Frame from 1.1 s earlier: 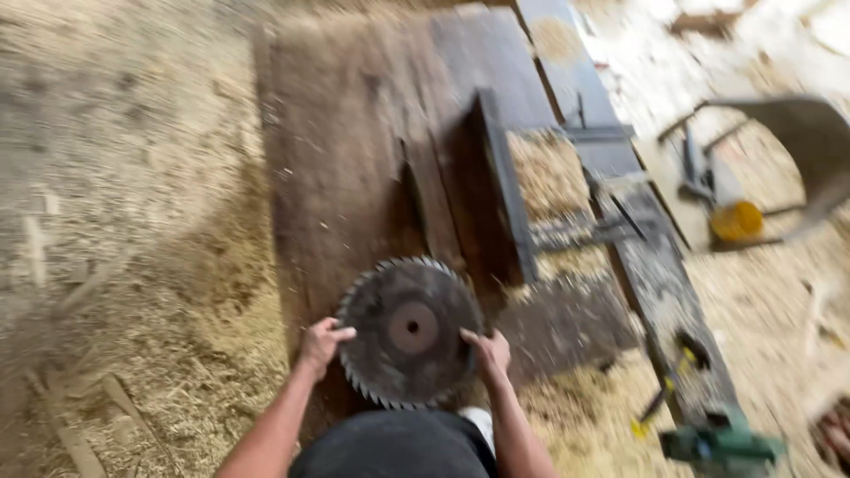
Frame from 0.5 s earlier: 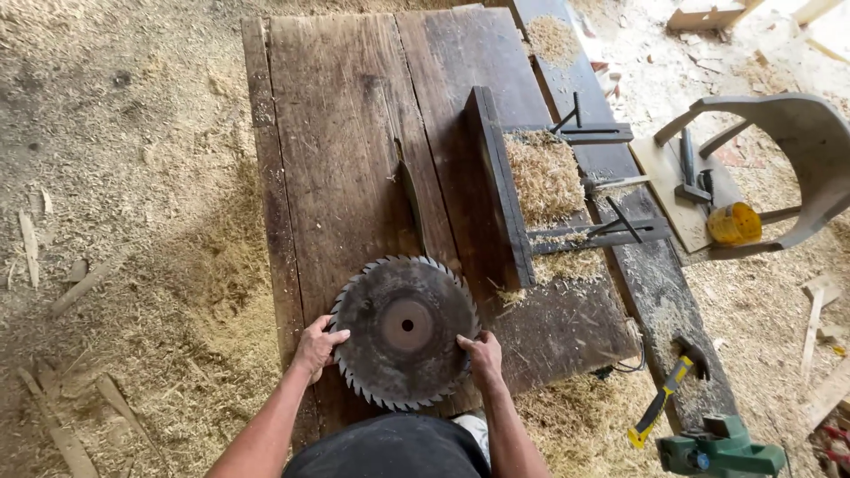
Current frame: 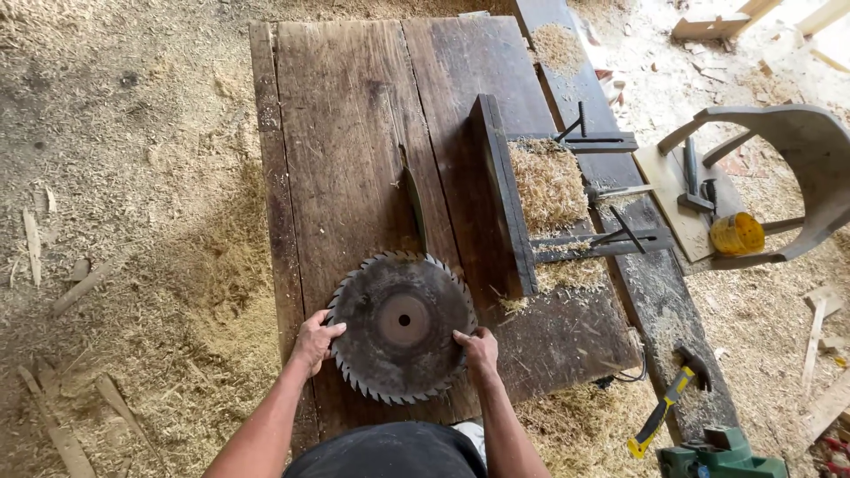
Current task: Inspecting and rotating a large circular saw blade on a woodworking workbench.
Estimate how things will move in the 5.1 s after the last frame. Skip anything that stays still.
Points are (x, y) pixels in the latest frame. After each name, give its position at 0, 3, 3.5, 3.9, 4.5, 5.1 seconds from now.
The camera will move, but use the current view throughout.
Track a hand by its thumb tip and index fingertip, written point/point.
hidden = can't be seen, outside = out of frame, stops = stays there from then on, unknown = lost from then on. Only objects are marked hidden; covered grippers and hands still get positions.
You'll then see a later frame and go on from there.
large circular saw blade: (404, 321) (412, 326) (405, 333) (407, 335) (405, 338) (412, 351)
left hand: (344, 327)/(339, 314) (354, 329)/(351, 317) (345, 333)/(341, 321) (347, 335)/(339, 322) (347, 338)/(340, 323) (351, 357)/(347, 354)

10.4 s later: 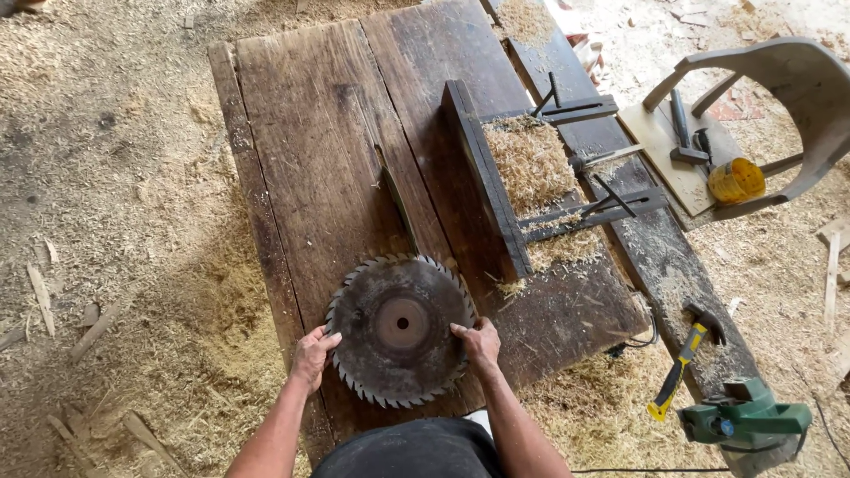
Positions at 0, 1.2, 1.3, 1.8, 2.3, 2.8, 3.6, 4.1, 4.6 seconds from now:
left hand: (341, 334)/(340, 326) (339, 337)/(341, 328) (338, 334)/(339, 325) (334, 322)/(339, 313) (334, 315)/(327, 306) (334, 313)/(337, 305) (335, 319)/(336, 311) stops
right hand: (453, 325)/(472, 323) (454, 339)/(465, 332) (453, 337)/(467, 331) (448, 333)/(464, 330) (445, 331)/(459, 333) (446, 327)/(457, 333) (446, 332)/(456, 335) stops

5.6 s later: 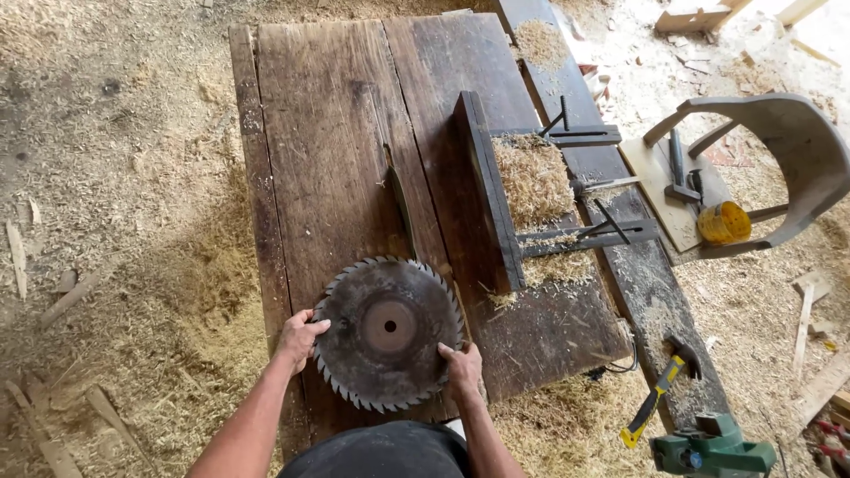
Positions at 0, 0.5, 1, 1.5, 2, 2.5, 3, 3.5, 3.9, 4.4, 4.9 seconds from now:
left hand: (328, 323)/(324, 316) (330, 323)/(326, 320) (329, 321)/(329, 313) (328, 321)/(325, 319) (324, 321)/(323, 320) (325, 323)/(322, 316) (330, 326)/(324, 319) (332, 327)/(327, 321) (332, 329)/(326, 324) (331, 336)/(328, 336) (328, 335)/(324, 312)

